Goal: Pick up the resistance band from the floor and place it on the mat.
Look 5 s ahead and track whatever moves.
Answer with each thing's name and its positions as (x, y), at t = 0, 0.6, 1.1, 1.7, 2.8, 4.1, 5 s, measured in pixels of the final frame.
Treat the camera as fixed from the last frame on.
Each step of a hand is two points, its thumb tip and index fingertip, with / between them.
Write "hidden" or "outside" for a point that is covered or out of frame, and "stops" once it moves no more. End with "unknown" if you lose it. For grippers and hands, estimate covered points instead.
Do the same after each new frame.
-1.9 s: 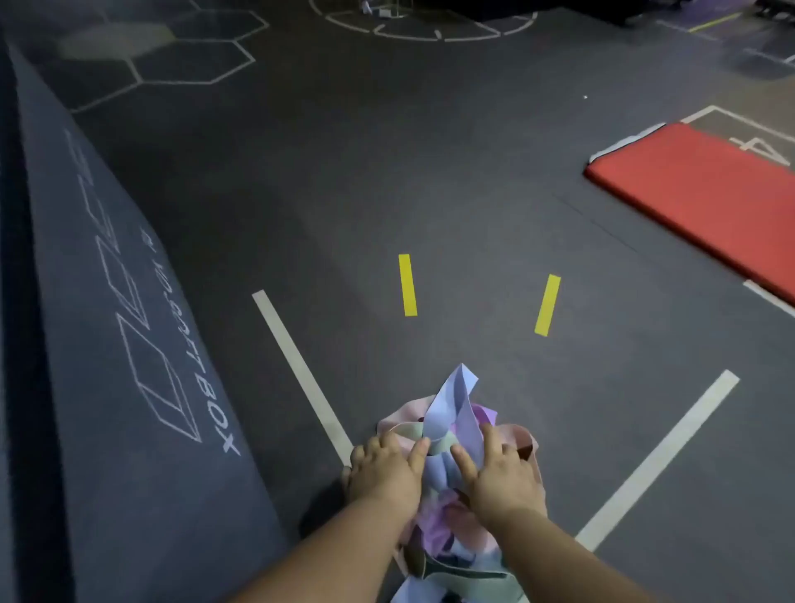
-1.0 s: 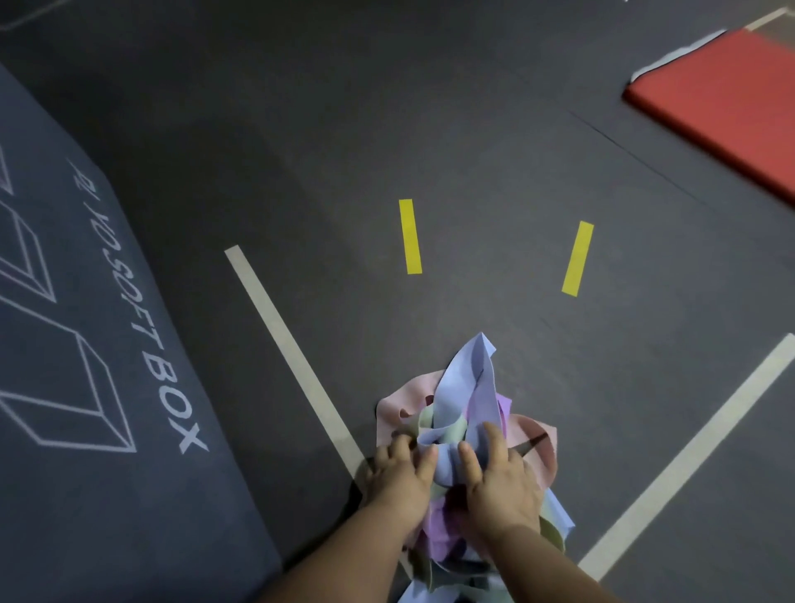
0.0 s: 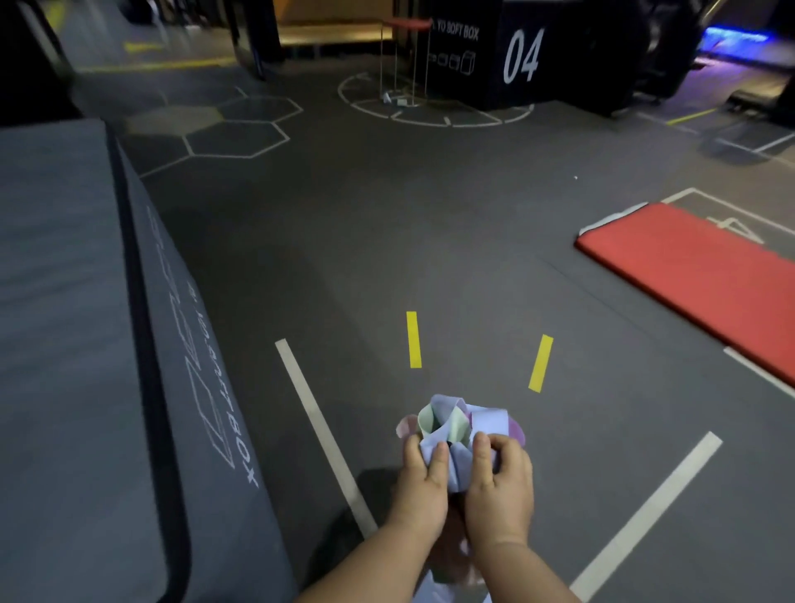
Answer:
bundle of pastel resistance bands: (457, 448) (419, 329) (94, 121) outside (1, 336) outside outside
green resistance band: (435, 588) (435, 588) (435, 588) (435, 588) (435, 588) (435, 588) (396, 519)
lavender resistance band: (435, 591) (435, 591) (435, 591) (435, 591) (435, 591) (435, 591) outside
left hand: (443, 444)/(433, 429) (372, 324)/(350, 297) unknown
right hand: (479, 442)/(473, 451) (447, 320)/(436, 326) unknown

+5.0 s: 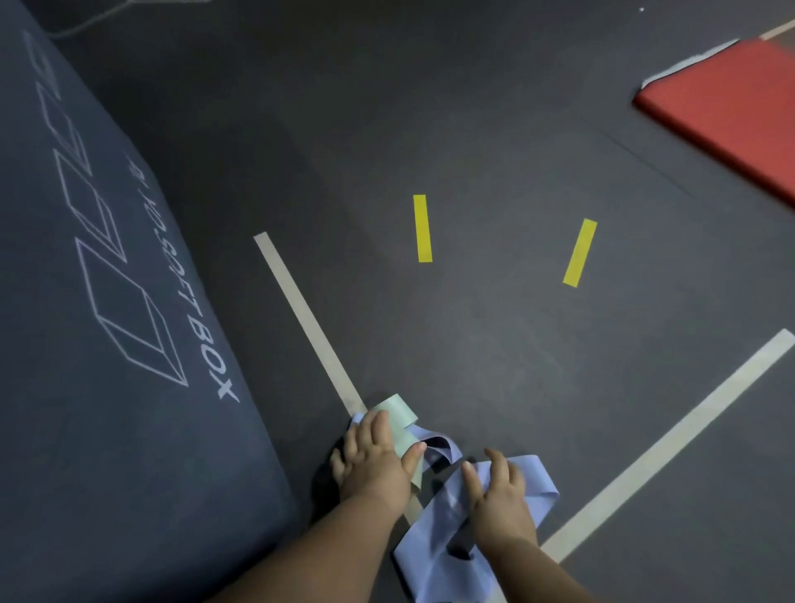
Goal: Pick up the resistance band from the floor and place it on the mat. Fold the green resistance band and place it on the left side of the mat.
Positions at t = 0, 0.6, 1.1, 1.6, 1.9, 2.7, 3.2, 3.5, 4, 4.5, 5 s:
green resistance band: (400, 433) (401, 441) (412, 414) (430, 322) hidden hidden hidden hidden hidden hidden hidden
lavender resistance band: (466, 522) (483, 501) (490, 497) (455, 309) hidden hidden hidden hidden hidden outside outside
left hand: (417, 431)/(379, 400) (404, 433)/(359, 407) (411, 416)/(414, 415) (426, 333)/(441, 331) (233, 154)/(301, 114) unknown
right hand: (465, 464)/(488, 447) (434, 433)/(443, 420) (432, 409)/(431, 402) (454, 319)/(446, 314) (407, 83)/(360, 166) unknown

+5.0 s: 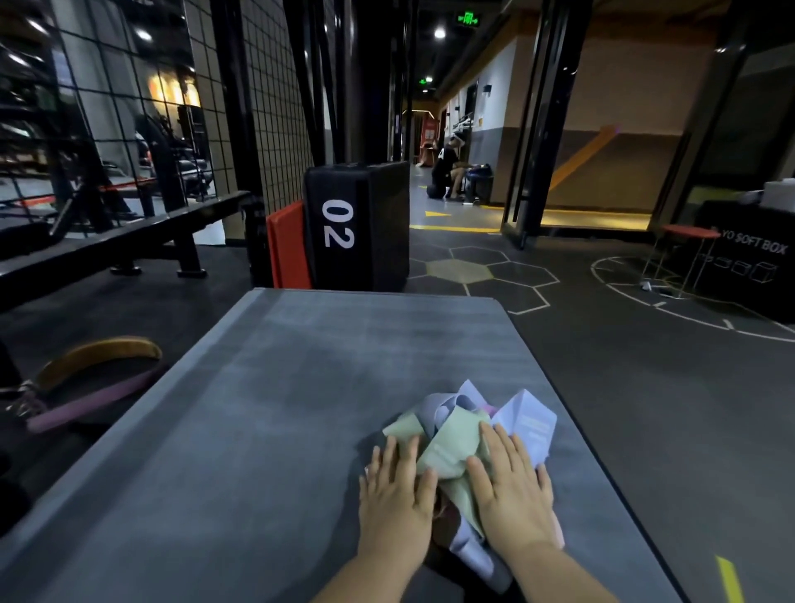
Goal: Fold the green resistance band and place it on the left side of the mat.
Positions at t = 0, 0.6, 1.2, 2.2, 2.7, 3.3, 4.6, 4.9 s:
green resistance band: (450, 450) (458, 454) (453, 466) outside outside outside outside outside
lavender resistance band: (515, 435) (512, 443) (512, 443) (512, 443) (512, 443) (486, 456) (482, 463) (489, 456)
left hand: (438, 472)/(411, 428) (430, 458)/(424, 468) (400, 457)/(397, 457) outside (322, 596)/(312, 537) (376, 585)/(354, 525) (378, 599)/(366, 533) (375, 591)/(362, 534)
right hand: (475, 457)/(482, 417) (495, 458)/(496, 462) (500, 471)/(507, 493) outside (490, 574)/(483, 549) (399, 522)/(406, 526) (482, 423)/(492, 409) (482, 442)/(500, 423)

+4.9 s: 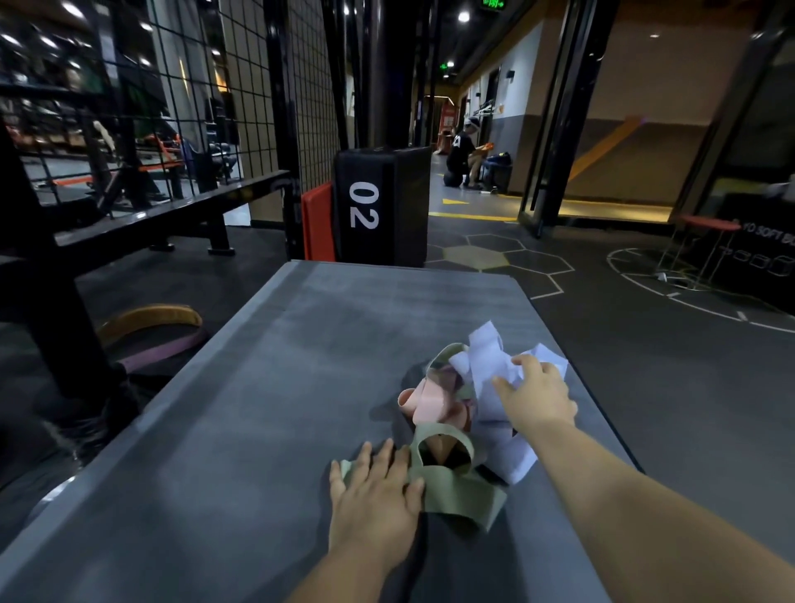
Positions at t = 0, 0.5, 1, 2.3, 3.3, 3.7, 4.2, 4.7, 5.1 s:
green resistance band: (441, 485) (440, 484) (415, 491) (479, 551) (478, 516) (464, 538) (451, 549) (455, 551) (488, 539)
lavender resistance band: (503, 392) (518, 408) stops
left hand: (415, 469)/(402, 437) (394, 461)/(383, 429) (338, 486)/(338, 477) (362, 527)/(360, 533) (359, 486)/(356, 502) (348, 519)/(342, 508) (332, 536)/(332, 504) (387, 511)/(383, 470) (479, 540)/(489, 472)
right hand: (499, 372)/(514, 361) (511, 421)/(517, 431) (513, 519)/(508, 529) (600, 554)/(585, 520) (585, 526)/(584, 523) (581, 545)/(575, 539) (575, 556)/(570, 564) (529, 534)/(523, 543) (463, 519)/(490, 559)

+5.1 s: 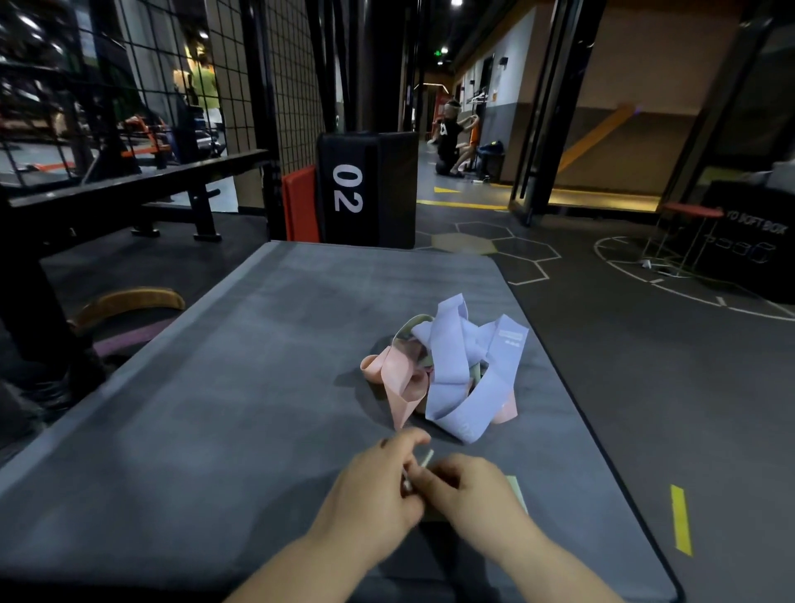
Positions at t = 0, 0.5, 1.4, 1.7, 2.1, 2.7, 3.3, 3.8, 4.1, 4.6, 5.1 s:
green resistance band: (429, 485) (431, 476) (454, 492) (453, 500) (452, 505) (451, 504) (456, 501) (477, 485) (493, 493) (497, 501) (495, 506)
left hand: (420, 486)/(434, 425) (400, 493)/(412, 419) (409, 509)/(406, 455) (408, 518)/(405, 468) (415, 528)/(404, 475) (412, 499)/(398, 473) (408, 497)/(391, 475) (430, 514)/(438, 486) (460, 543)/(471, 516) (479, 549)/(487, 521) (473, 577)/(476, 522)
right hand: (406, 467)/(430, 503) (464, 470)/(459, 484) (513, 485)/(509, 477) (512, 496)/(507, 485) (513, 503)/(505, 489) (513, 504)/(504, 482) (516, 498)/(499, 484) (510, 460)/(512, 464) (523, 457)/(519, 451) (530, 468)/(506, 429) (531, 491)/(505, 432)

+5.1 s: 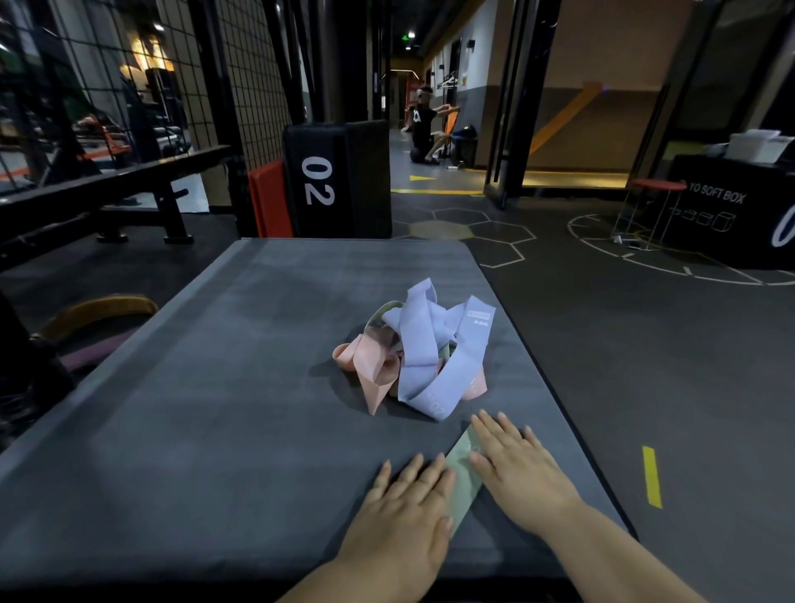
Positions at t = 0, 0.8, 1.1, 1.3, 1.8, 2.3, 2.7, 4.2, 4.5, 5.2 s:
green resistance band: (463, 476) (463, 476) (462, 476) (464, 476) (463, 475) (395, 459) (223, 460) (164, 458) stops
left hand: (444, 542)/(448, 492) (448, 508)/(455, 458) (451, 497)/(428, 504) (452, 502)/(424, 491) (449, 509)/(411, 498) (378, 499)/(360, 505) (210, 501)/(174, 509) (143, 484)/(135, 464) (151, 479)/(164, 434) (137, 493)/(162, 437)
right hand: (491, 457)/(474, 407) (489, 435)/(480, 407) (497, 439)/(481, 405) (491, 439)/(494, 415) (498, 440)/(497, 428) (425, 409)/(419, 409) (263, 416)/(263, 405) (215, 412)/(215, 397) (198, 420)/(207, 393) (201, 422)/(209, 392)

